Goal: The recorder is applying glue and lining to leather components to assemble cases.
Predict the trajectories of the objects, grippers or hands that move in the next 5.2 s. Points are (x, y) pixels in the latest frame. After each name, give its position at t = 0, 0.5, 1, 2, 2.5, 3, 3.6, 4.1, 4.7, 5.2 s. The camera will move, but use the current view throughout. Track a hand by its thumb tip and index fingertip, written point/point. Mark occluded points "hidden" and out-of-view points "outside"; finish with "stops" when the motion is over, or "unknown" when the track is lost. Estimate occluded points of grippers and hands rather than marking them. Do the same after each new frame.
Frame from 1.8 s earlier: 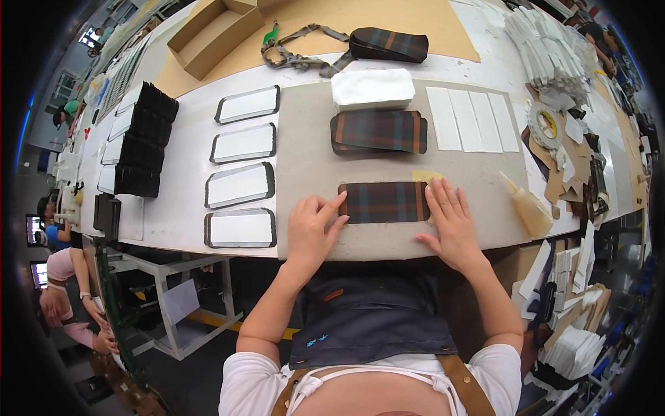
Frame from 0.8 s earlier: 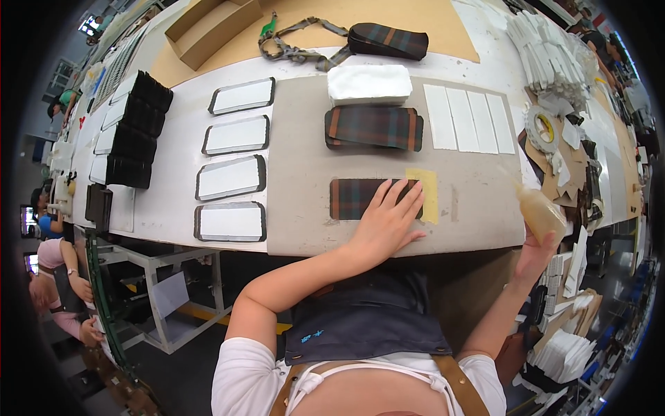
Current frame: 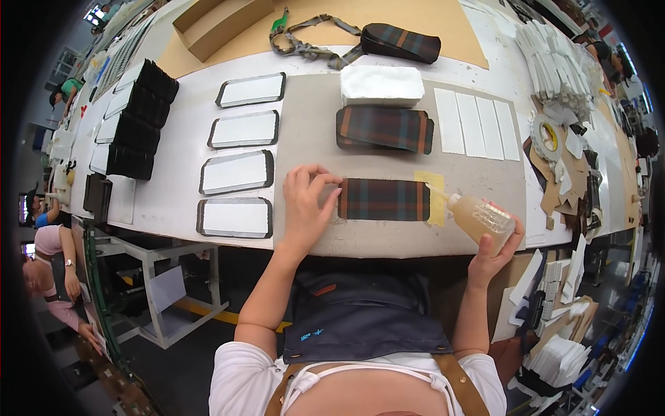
glue squeeze bottle: (480, 219) (476, 220) (470, 226) (391, 225) (410, 166) (404, 163) (477, 172) (487, 175) (489, 202) (482, 258)
left hand: (335, 192)/(335, 181) (334, 190)/(335, 180) (334, 190)/(335, 180) (324, 184)/(327, 173) (315, 180)/(317, 167) stops
right hand: (485, 235)/(509, 212) (479, 236)/(506, 215) (466, 243)/(500, 220) (380, 250)/(419, 220) (435, 180)/(455, 132) (427, 173)/(439, 126) (516, 177)/(486, 146) (503, 179)/(513, 150) (504, 208)/(509, 173) (490, 276)/(510, 250)

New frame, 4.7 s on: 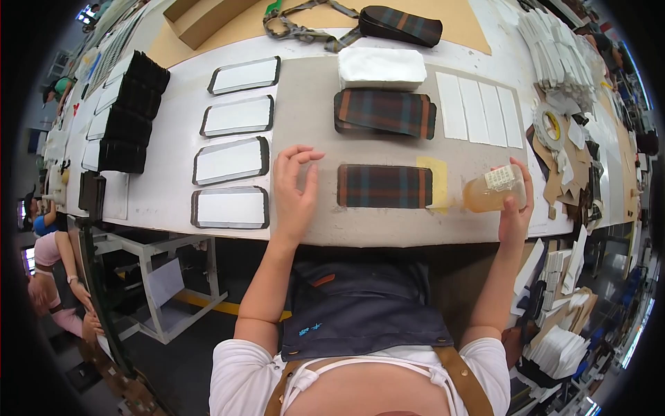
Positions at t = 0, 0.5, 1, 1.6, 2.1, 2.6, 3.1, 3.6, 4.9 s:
glue squeeze bottle: (492, 190) (484, 247) (459, 256) (407, 252) (528, 204) (521, 206) stops
thin translucent lining sheet: hidden hidden hidden hidden hidden (380, 62) (377, 62) (379, 62) (407, 118)
left hand: (314, 168)/(318, 157) (312, 166)/(316, 156) (312, 166)/(316, 157) (313, 168)/(317, 158) (313, 170)/(318, 159) (339, 158)/(345, 136) (356, 139)/(360, 118) (365, 119)/(371, 102) (397, 125)/(407, 116)
right hand: (508, 197)/(512, 160) (493, 266)/(513, 240) (454, 279)/(489, 256) (388, 278)/(434, 251) (542, 225)/(542, 216) (408, 98)/(407, 83) (366, 75)/(370, 73) (363, 75)/(368, 69) (394, 166)/(401, 156)

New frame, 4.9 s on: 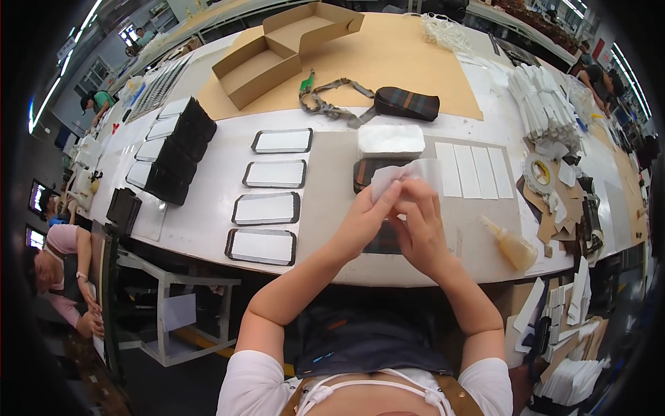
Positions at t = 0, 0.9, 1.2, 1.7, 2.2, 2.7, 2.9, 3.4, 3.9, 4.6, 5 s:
thin translucent lining sheet: (404, 177) (396, 230) (392, 235) stops
white rectangular stiffener strip: (449, 170) (449, 170) (449, 170) (449, 170) (449, 170) (449, 170) (449, 170) (449, 170) (449, 170) (454, 173) (408, 219)
left hand: (396, 182)/(407, 177) (368, 234)/(365, 234) (364, 245)/(351, 240) (367, 246)/(352, 239) (367, 243)/(358, 217) (373, 250)/(378, 230) (373, 248)/(378, 229) (382, 256)/(389, 227) (373, 261)/(364, 222) (415, 273)/(420, 245) (375, 226)/(378, 208)
right hand: (397, 215)/(400, 204) (422, 239)/(428, 239) (417, 248)/(431, 246) (418, 247)/(431, 246) (422, 243)/(433, 240) (424, 239)/(433, 239) (425, 239)/(433, 237) (397, 257)/(405, 221) (429, 240)/(443, 210) (465, 194)/(464, 194) (452, 229)/(449, 226)

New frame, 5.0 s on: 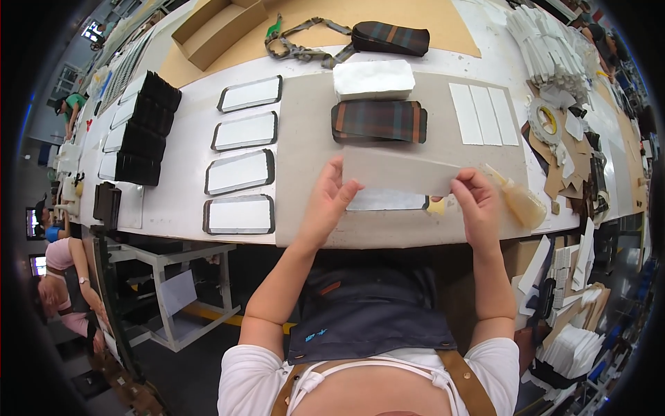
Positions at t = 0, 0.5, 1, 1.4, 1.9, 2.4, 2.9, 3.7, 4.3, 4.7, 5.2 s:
white rectangular stiffener strip: (400, 172) (378, 178) (387, 188) stops
left hand: (361, 182)/(364, 159) (361, 180)/(357, 175) (338, 190)/(333, 173) (336, 189)/(334, 177) (342, 195)/(340, 181) (343, 196)/(340, 184) (341, 196)/(338, 182) (386, 225)/(387, 190) (350, 218)/(345, 187) (336, 202)/(332, 178) (337, 202)/(332, 177)
right hand: (453, 182)/(449, 179) (404, 196)/(413, 150) (409, 205)/(409, 169) (399, 206)/(399, 172) (399, 206)/(398, 172) (421, 188)/(421, 175) (420, 187)/(419, 176) (400, 216)/(397, 183) (441, 189)/(438, 183) (415, 172)/(418, 170) (417, 173)/(421, 168)

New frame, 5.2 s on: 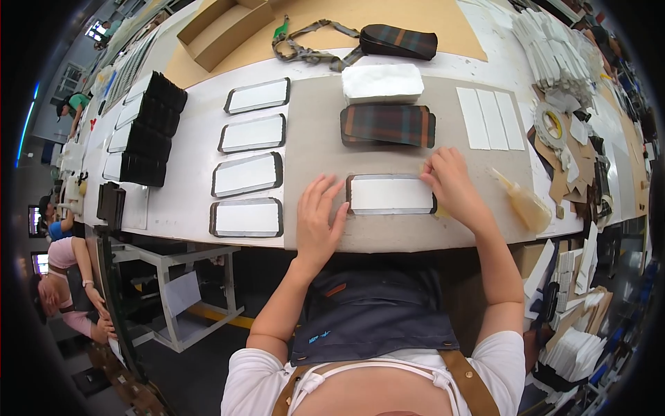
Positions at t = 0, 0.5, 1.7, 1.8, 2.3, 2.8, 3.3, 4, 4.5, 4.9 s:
plaid leather panel: (392, 194) (388, 203) (253, 134) (252, 134) (258, 94) stops
glue squeeze bottle: (528, 207) (528, 207) (528, 207) (528, 207) (528, 207) (528, 207) (528, 207) (528, 207) (526, 205) (542, 208)
thin translucent lining sheet: (392, 194) (388, 203) (253, 134) (252, 134) (258, 94) stops
white rectangular stiffener strip: (392, 194) (389, 205) (253, 134) (252, 134) (258, 93) stops
plaid leather panel: (388, 124) (388, 124) (383, 122) (382, 122) (382, 122) (377, 127) (389, 194) stops
left hand: (344, 206)/(339, 181) (346, 208)/(341, 198) (222, 137)/(219, 132) (221, 138)/(218, 132) (226, 99)/(222, 96) (312, 142)/(312, 111) (345, 210)/(359, 194) (351, 241)/(358, 200) (348, 247)/(355, 212) (416, 227)/(424, 195)
right hand: (424, 177)/(428, 172) (427, 205)/(431, 186) (413, 136)/(419, 137) (412, 135)/(418, 138) (416, 139)/(416, 137) (412, 152)/(411, 148) (426, 211)/(415, 199) (417, 233)/(420, 195) (523, 205)/(552, 192) (553, 224)/(555, 210)

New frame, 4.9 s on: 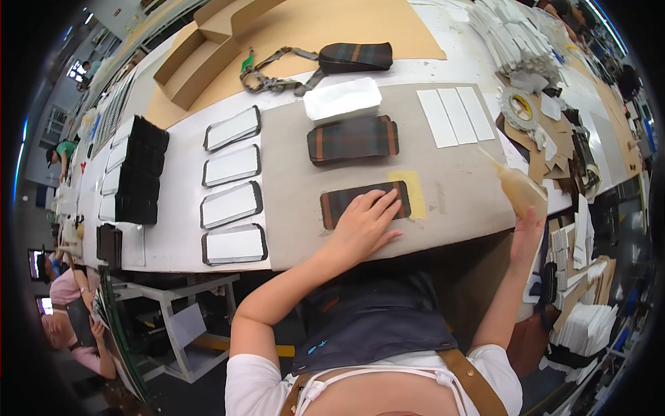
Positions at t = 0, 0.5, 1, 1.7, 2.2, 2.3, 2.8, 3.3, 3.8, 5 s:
glue squeeze bottle: (522, 192) (464, 204) (455, 208) (455, 210) (451, 213) (447, 213) (405, 221) (372, 224) (384, 162) (456, 152)
left hand: (395, 232)/(398, 201) (357, 158)/(361, 150) (291, 143)/(306, 139) unknown
right hand: (534, 205)/(537, 191) (466, 218)/(489, 187) (456, 219)/(481, 193) (452, 223)/(479, 196) (446, 228)/(476, 199) (441, 229)/(471, 200) (393, 243)/(425, 206) (362, 248)/(388, 206) (396, 167)/(400, 124) (478, 150)/(468, 123)

